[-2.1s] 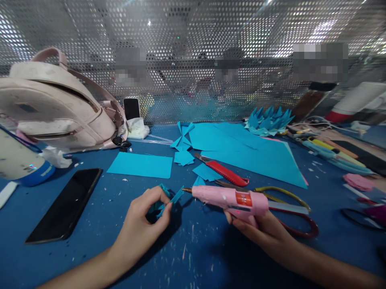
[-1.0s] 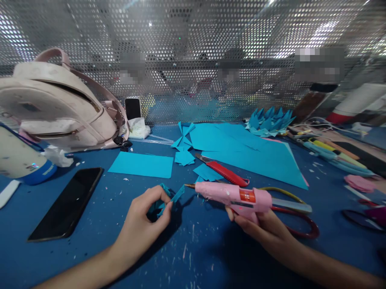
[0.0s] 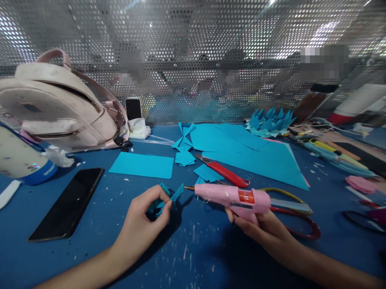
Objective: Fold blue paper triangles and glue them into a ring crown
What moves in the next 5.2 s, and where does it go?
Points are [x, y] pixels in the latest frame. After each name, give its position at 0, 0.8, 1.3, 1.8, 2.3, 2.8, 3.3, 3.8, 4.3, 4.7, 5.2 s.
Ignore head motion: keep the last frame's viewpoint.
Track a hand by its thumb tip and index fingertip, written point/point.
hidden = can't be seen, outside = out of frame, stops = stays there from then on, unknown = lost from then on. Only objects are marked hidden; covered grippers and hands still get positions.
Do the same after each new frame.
pink hot glue gun: [239, 199] [238, 200] [236, 199] [266, 161] [282, 165] [288, 171] stops
blue paper crown band of triangles: [167, 199] [166, 199] [166, 199] [165, 201] [165, 205] [164, 209] [163, 211] [165, 208] [180, 195] [185, 199] [185, 199]
left hand: [168, 200]/[167, 211] [168, 199]/[167, 211] [169, 198]/[167, 210] [168, 200]/[166, 212] [169, 203]/[166, 215] [168, 207]/[165, 216] [169, 208]/[165, 216] [170, 206]/[168, 218] [167, 205]/[185, 198] [172, 198]/[170, 174] [173, 198]/[171, 178]
right hand: [231, 216]/[230, 221] [230, 218]/[228, 221] [229, 216]/[227, 219] [255, 175]/[250, 176] [282, 171]/[277, 179] [292, 180]/[282, 183] [338, 194]/[347, 191] [172, 228]/[176, 210] [188, 186]/[191, 189] [207, 202]/[211, 201] [207, 200]/[206, 199]

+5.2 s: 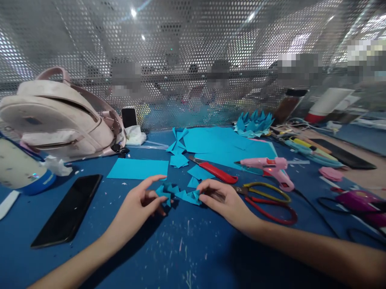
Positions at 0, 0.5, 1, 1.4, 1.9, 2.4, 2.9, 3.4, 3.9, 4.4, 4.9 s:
blue paper crown band of triangles: [179, 195] [179, 196] [179, 199] [183, 208] stops
left hand: [168, 195]/[166, 179] [161, 198]/[161, 197] [161, 198]/[161, 206] [171, 219]/[174, 226] [172, 215]/[177, 223] [174, 214]/[177, 221] [175, 211]/[176, 219] [177, 219]/[175, 220] stops
right hand: [198, 195]/[197, 194] [196, 200]/[197, 200] [196, 203]/[199, 203] [192, 216]/[195, 218] [191, 220]/[194, 224] [189, 219]/[193, 222] [190, 219]/[194, 219] [190, 218]/[195, 221] [191, 216]/[196, 220] [190, 217]/[195, 222] [188, 218]/[194, 223]

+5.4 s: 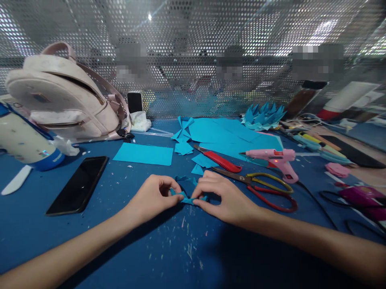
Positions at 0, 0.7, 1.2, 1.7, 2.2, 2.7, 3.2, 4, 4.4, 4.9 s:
blue paper crown band of triangles: [186, 190] [190, 190] [190, 189] [191, 190] [189, 182] [190, 195] stops
left hand: [184, 197]/[180, 198] [185, 202]/[188, 203] [185, 200]/[188, 204] [186, 201]/[189, 205] [187, 204]/[184, 211] [189, 225]/[190, 222] [191, 226]/[189, 226] [179, 198]/[177, 201] [178, 198]/[180, 205] [179, 198]/[178, 206]
right hand: [193, 200]/[195, 203] [192, 203]/[198, 206] [192, 203]/[198, 206] [193, 203]/[199, 206] [195, 204]/[195, 206] [198, 216]/[199, 213] [197, 209]/[197, 212] [199, 214]/[193, 212] [199, 210]/[192, 209] [195, 209]/[195, 214]

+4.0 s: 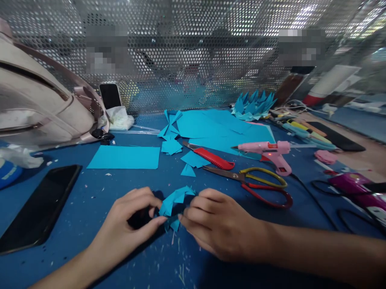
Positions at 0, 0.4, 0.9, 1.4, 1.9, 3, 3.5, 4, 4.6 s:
blue paper crown band of triangles: [176, 207] [177, 207] [177, 206] [172, 196] [171, 196] [190, 235] [199, 260] [196, 257] [190, 237]
left hand: [165, 212]/[163, 215] [164, 213]/[167, 220] [164, 213]/[164, 222] [161, 202]/[162, 210] [152, 188]/[162, 186] [167, 219]/[178, 235] [194, 237]/[181, 259] [195, 238]/[183, 270] [175, 203]/[173, 232]
right hand: [190, 228]/[183, 224] [190, 223]/[182, 221] [185, 221]/[186, 226] [199, 202]/[192, 182] [188, 209]/[190, 208] [199, 222]/[190, 221] [201, 237]/[205, 250] [192, 230]/[199, 261] [193, 200]/[206, 223]

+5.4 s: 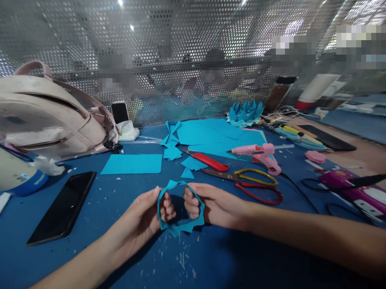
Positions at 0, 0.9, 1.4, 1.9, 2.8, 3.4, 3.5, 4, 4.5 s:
blue paper crown band of triangles: [181, 207] [181, 198] [165, 179] [171, 183] [158, 191] [144, 178] [142, 178] [134, 175] [132, 177]
left hand: [165, 188]/[167, 198] [157, 179]/[170, 184] [133, 165]/[155, 158] [133, 170]/[163, 159] [156, 183]/[153, 158] [156, 183]/[143, 149] [152, 177]/[138, 149] [126, 157]/[131, 152] [127, 172]/[129, 167]
right hand: [188, 187]/[193, 197] [191, 179]/[194, 186] [191, 188]/[178, 181] [186, 208]/[177, 188] [191, 195]/[187, 205] [191, 203]/[185, 222] stops

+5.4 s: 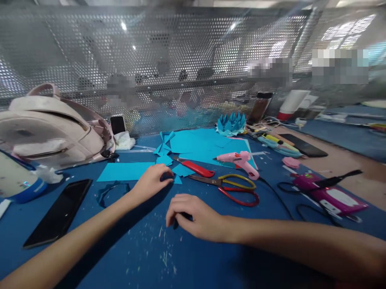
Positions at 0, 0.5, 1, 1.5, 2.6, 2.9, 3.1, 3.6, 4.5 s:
folded blue paper triangle: [177, 180] [175, 183] [167, 191] [171, 190] [169, 193] [169, 193] [169, 193] [174, 194] [174, 202]
left hand: [172, 179]/[173, 179] [172, 185]/[171, 189] [168, 194]/[160, 187] [171, 194]/[166, 203] [169, 195]/[166, 199] [167, 193]/[164, 198] [167, 194]/[166, 199] [168, 196]/[168, 193] [169, 197]/[169, 202]
right hand: [176, 214]/[169, 228] [179, 209]/[173, 223] [170, 197]/[175, 199] [171, 197]/[181, 201] [177, 196]/[168, 193] [177, 193]/[169, 198] [176, 194]/[171, 196] [173, 198]/[177, 195] [173, 195]/[175, 200]

